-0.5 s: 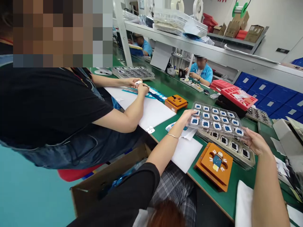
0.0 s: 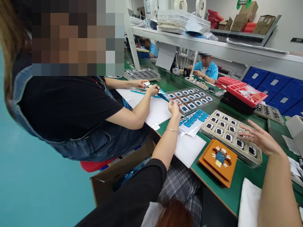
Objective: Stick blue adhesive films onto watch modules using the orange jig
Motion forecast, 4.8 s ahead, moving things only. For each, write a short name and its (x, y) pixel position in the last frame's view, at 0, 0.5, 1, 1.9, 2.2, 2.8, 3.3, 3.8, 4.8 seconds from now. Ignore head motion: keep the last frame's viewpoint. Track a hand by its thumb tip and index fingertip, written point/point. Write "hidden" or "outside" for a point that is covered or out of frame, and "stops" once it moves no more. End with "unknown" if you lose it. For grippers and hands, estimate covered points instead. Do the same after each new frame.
clear plastic tray of watch modules: (188, 101) (180, 99) stops
white sheet of blue adhesive films: (194, 121) (194, 121) (194, 121) (197, 117) (197, 117) (224, 117) (224, 117) (195, 116) (196, 118)
white watch module: (240, 144) (240, 144) (240, 144) (240, 144) (240, 144) (240, 144) (240, 144) (239, 143) (246, 147)
left hand: (176, 97)/(175, 98) (171, 97)/(171, 98) (194, 108)/(195, 104) (197, 116)/(193, 108) (193, 113)/(193, 106) (223, 112)/(220, 115) (225, 122)/(227, 116) (195, 111)/(197, 107) (208, 169)/(226, 165)
right hand: (247, 128)/(247, 119) (246, 131)/(240, 123) (247, 132)/(241, 127) (257, 129)/(253, 126) (257, 129)/(252, 127) (238, 119)/(240, 113) (231, 122)/(232, 115) (239, 142)/(240, 141) (248, 152)/(246, 149)

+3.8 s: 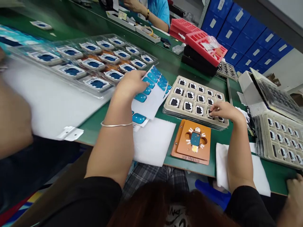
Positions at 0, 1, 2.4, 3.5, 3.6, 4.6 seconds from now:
white sheet of blue adhesive films: (151, 93) (154, 101) stops
white watch module: (211, 113) (218, 118) (201, 132) (201, 132) (200, 132) (212, 113)
blue adhesive film: (195, 139) (195, 139) (201, 132) (200, 133) (200, 133) hidden
left hand: (148, 85)/(150, 77) (185, 160)/(203, 146) (202, 142)/(201, 125) (202, 140)/(199, 128) (202, 139)/(199, 129) (162, 104)/(148, 93)
right hand: (210, 113)/(212, 112) (220, 123)/(218, 120) (203, 138)/(202, 131) (202, 140)/(201, 133) (202, 140)/(202, 133) (212, 116)/(212, 108)

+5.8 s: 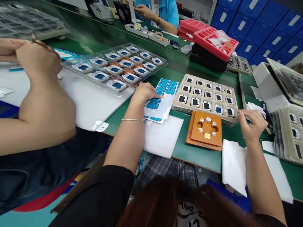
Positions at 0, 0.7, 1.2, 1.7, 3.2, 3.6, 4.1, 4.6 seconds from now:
white watch module: (230, 112) (230, 112) (230, 112) (218, 122) (208, 126) (207, 127) (208, 127) (231, 113)
blue adhesive film: (152, 106) (180, 116) (211, 128) (208, 131) (208, 127) (207, 128) (208, 128) (230, 114)
left hand: (166, 100)/(155, 93) (168, 93)/(168, 93) (207, 131)/(209, 130) (207, 138)/(205, 133) (207, 134)/(208, 121) (208, 135)/(207, 124) (197, 101)/(195, 99) (167, 102)/(156, 95)
right hand: (241, 112)/(237, 115) (230, 115)/(229, 112) (232, 115)/(232, 111) (223, 120)/(223, 118) (210, 133)/(210, 128) (210, 134)/(209, 131) (209, 134)/(210, 126) (228, 119)/(232, 109)

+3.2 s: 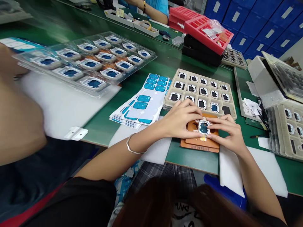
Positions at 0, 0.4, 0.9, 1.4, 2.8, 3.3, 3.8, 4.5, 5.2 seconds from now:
white watch module: (204, 127) (204, 128) (204, 128) (228, 112) (240, 114) (240, 115) (245, 113) (240, 112) (235, 107)
blue adhesive film: (204, 128) (204, 129) (204, 129) (228, 113) (240, 114) (240, 115) (247, 113) (240, 112) hidden
blue adhesive film: (143, 98) (143, 98) (143, 98) (143, 98) (143, 98) (143, 98) hidden hidden (205, 128)
left hand: (204, 136)/(204, 121) (204, 137)/(203, 124) (191, 100)/(189, 97) (158, 100)/(145, 94) unknown
right hand: (207, 135)/(206, 129) (206, 135)/(206, 132) (205, 136)/(206, 127) (225, 118)/(230, 108) (249, 115)/(243, 108) (249, 118)/(240, 107) (257, 116)/(244, 106) (248, 115)/(246, 106) (231, 112)/(229, 109)

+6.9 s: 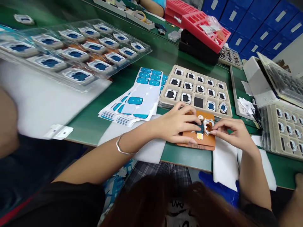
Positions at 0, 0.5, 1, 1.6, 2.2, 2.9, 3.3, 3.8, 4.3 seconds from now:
white watch module: (208, 127) (203, 125) (200, 126) (218, 121) (232, 117) (233, 126) (223, 122) (213, 124) (212, 120)
blue adhesive film: (200, 126) (198, 126) (200, 127) (219, 121) (233, 118) (236, 127) (226, 122) (215, 124) (214, 121)
left hand: (197, 145)/(200, 133) (199, 135)/(199, 120) (199, 135)/(199, 119) (199, 144)/(212, 110) (198, 140)/(201, 133) (197, 138)/(200, 133) (197, 135)/(206, 125) (198, 137)/(213, 117) (197, 135)/(208, 122)
right hand: (210, 133)/(212, 131) (206, 134)/(205, 126) (201, 135)/(200, 126) (220, 133)/(219, 113) (247, 115)/(221, 113) (242, 115)/(223, 124) (238, 119)/(215, 116) (222, 126)/(208, 118) (221, 123)/(209, 116)

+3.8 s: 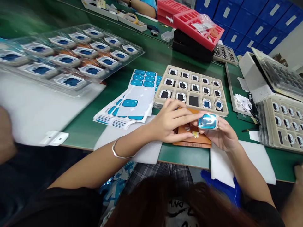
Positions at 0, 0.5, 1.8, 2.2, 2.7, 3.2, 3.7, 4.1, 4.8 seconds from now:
white watch module: (208, 122) (207, 118) (204, 121) (205, 121) (204, 121) (216, 112) (196, 100) stops
blue adhesive film: (208, 122) (208, 118) (204, 121) (205, 121) (204, 122) (215, 112) hidden hidden hidden
left hand: (193, 135)/(206, 115) (191, 133)/(202, 120) (194, 133)/(203, 117) (192, 133)/(204, 119) (192, 128)/(200, 119) (165, 91)/(167, 85) (142, 107)/(129, 99) (145, 109)/(130, 100) (145, 110)/(128, 100)
right hand: (215, 123)/(201, 116) (214, 120)/(203, 114) (210, 121)/(198, 117) (212, 121)/(197, 117) (210, 123)/(196, 116) (219, 115)/(210, 108) (198, 102)/(197, 96) (221, 96)/(217, 94) (216, 100)/(213, 97)

